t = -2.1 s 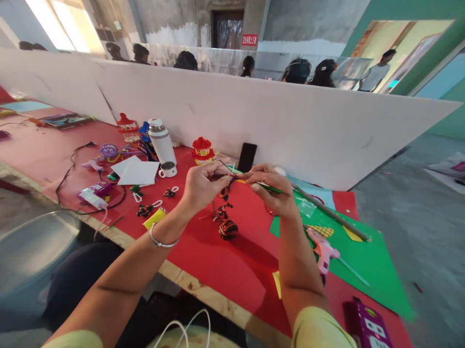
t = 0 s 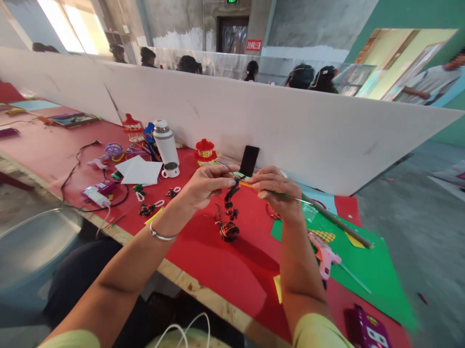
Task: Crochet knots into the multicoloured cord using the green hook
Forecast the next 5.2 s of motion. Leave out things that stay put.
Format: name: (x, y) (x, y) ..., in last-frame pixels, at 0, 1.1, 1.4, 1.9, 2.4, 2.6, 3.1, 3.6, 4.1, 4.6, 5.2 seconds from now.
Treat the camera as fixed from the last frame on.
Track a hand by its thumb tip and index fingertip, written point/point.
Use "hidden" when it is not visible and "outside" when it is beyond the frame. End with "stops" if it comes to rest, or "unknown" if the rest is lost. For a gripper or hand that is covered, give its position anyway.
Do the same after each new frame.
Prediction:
green crochet hook: (278, 195) (292, 201) (283, 200) (286, 199) (279, 193) (272, 191) (264, 187) (271, 187) (277, 190) (287, 194) (278, 185)
multicoloured knotted cord with ball: (230, 213) (237, 220) (238, 222) (229, 217) (240, 212) (236, 208) (238, 214) (238, 210) (233, 212) (231, 210) (239, 209)
left hand: (237, 182)/(239, 169) (248, 187)/(246, 171) (247, 188)/(247, 172) (242, 187)/(244, 173) (249, 173)/(245, 159) (251, 171)/(245, 156) (249, 173)/(245, 156) (249, 173)/(245, 160) (246, 175)/(246, 162) (243, 180)/(249, 169) (253, 180)/(254, 166)
right hand: (256, 198)/(251, 188) (264, 202)/(261, 191) (263, 204)/(262, 195) (261, 200)/(257, 191) (258, 189)/(256, 181) (254, 186)/(253, 178) (249, 182)/(249, 175) (254, 188)/(255, 180) (258, 193)/(258, 183) (265, 194)/(263, 185) (259, 184)/(255, 178)

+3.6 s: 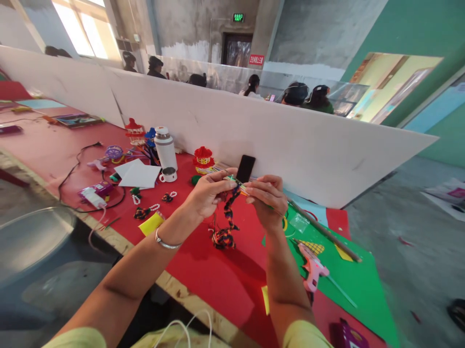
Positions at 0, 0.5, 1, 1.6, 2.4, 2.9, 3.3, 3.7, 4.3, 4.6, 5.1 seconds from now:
green crochet hook: (259, 198) (263, 201) (271, 205) (265, 197) (262, 198) (266, 195) (261, 203) (255, 201) (262, 197) (252, 193) (269, 200)
multicoloured knotted cord with ball: (227, 218) (222, 220) (221, 218) (228, 218) (231, 216) (217, 221) (222, 219) (232, 222) (231, 219) (225, 218) (228, 222)
left hand: (239, 184)/(237, 171) (235, 186)/(237, 174) (233, 190)/(240, 180) (242, 191)/(244, 178) (241, 189)/(241, 174) (236, 195)/(240, 189) (236, 188)/(236, 185) (235, 189)/(237, 184) (238, 192)/(239, 181) (239, 188)/(238, 176) (235, 192)/(238, 176)
right hand: (243, 198)/(244, 191) (246, 203)/(246, 194) (252, 204)/(250, 196) (248, 194)/(245, 189) (248, 192)/(247, 185) (258, 195)/(251, 197) (244, 198)/(239, 196) (239, 202)/(238, 194) (250, 193)/(244, 192) (238, 194)/(238, 189) (252, 203)/(249, 193)

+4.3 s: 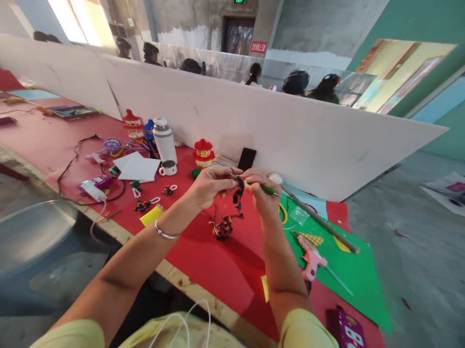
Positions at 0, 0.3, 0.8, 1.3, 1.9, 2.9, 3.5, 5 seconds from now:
green crochet hook: (265, 189) (254, 185) (272, 192) (270, 192) (267, 193) (271, 192) (258, 193) (261, 192)
multicoloured knotted cord with ball: (232, 211) (226, 210) (230, 214) (230, 212) (227, 210) (219, 213) (228, 207) (232, 211)
left hand: (240, 184)/(241, 173) (241, 180)/(240, 168) (237, 184)/(240, 167) (242, 182)/(240, 163) (243, 175)/(239, 158) (236, 185)/(241, 171) (246, 178)/(243, 168) (240, 179)/(239, 170)
right hand: (253, 185)/(247, 184) (240, 186)/(240, 181) (254, 195)/(252, 185) (255, 192)/(252, 183) (251, 190)/(251, 182) (257, 197)/(249, 191) (243, 190)/(244, 183) (242, 187)/(242, 179)

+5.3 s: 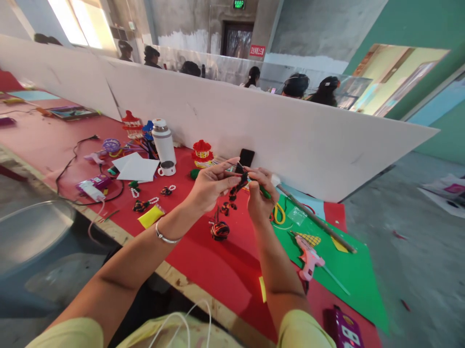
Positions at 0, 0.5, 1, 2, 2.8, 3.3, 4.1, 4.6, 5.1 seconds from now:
green crochet hook: (263, 191) (265, 192) (250, 181) (260, 189) (254, 195) (258, 193) (264, 196) (270, 194) (267, 192)
multicoloured knotted cord with ball: (226, 209) (212, 210) (217, 207) (223, 213) (231, 213) (231, 212) (211, 211) (216, 211) (219, 213)
left hand: (243, 179)/(241, 162) (232, 185)/(235, 178) (228, 173)/(227, 171) (232, 182)/(236, 175) (242, 180)/(238, 164) (240, 180)/(239, 172) (228, 183)/(228, 179) (229, 184)/(231, 180) (235, 186)/(237, 180)
right hand: (248, 183)/(246, 176) (251, 192)/(245, 190) (232, 192)/(230, 186) (249, 184)/(242, 182) (240, 188)/(239, 181) (243, 191)/(240, 182) (244, 199)/(243, 189) (249, 197)/(246, 189) (247, 193)/(244, 187)

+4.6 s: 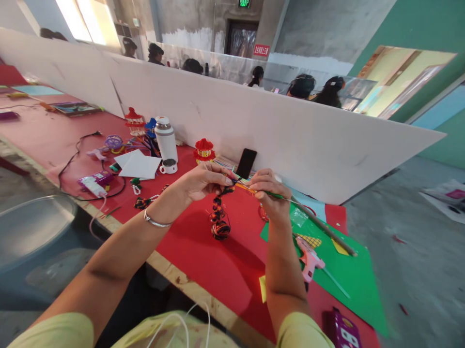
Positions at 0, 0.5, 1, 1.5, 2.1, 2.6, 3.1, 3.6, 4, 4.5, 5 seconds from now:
green crochet hook: (273, 194) (270, 192) (257, 194) (270, 195) (275, 198) (273, 193) (265, 190) (266, 188) (265, 189) (258, 189) (253, 192)
multicoloured knotted cord with ball: (218, 210) (222, 211) (227, 210) (232, 213) (220, 211) (220, 211) (220, 209) (224, 208) (222, 210) (224, 210) (231, 210)
left hand: (232, 184)/(234, 179) (238, 186)/(240, 179) (247, 177)/(243, 160) (244, 182)/(244, 166) (235, 185)/(241, 172) (240, 188)/(244, 178) (239, 173)/(238, 169) (238, 176)/(237, 164) (238, 179)/(238, 171) (235, 177)/(236, 173) (240, 178)/(239, 165)
right hand: (252, 197)/(249, 189) (251, 192)/(247, 187) (246, 186)/(246, 179) (249, 192)/(249, 182) (251, 198)/(250, 188) (254, 195)/(250, 189) (247, 185)/(243, 180) (250, 181)/(246, 178) (247, 182)/(245, 178) (244, 181)/(240, 176) (240, 184)/(238, 178)

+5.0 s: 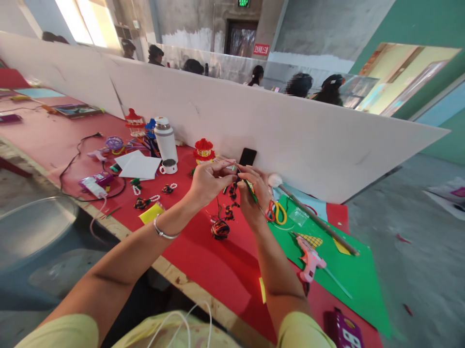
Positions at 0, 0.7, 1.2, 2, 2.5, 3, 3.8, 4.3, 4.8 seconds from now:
green crochet hook: (251, 191) (261, 187) (249, 175) (248, 174) (248, 176) (249, 178) (254, 182) (248, 196) (258, 183)
left hand: (238, 177)/(237, 164) (236, 176)/(237, 166) (234, 172)/(231, 170) (230, 174)/(229, 172) (231, 175)/(230, 173) (235, 176)/(231, 173) (237, 176)/(235, 174) (232, 182)/(232, 170) (236, 181)/(237, 176)
right hand: (238, 183)/(236, 177) (248, 176)/(242, 175) (238, 180)/(236, 168) (235, 182)/(236, 173) (234, 182)/(235, 171) (235, 181)/(235, 170) (240, 177)/(237, 174) (233, 187)/(230, 179) (255, 178)/(247, 178)

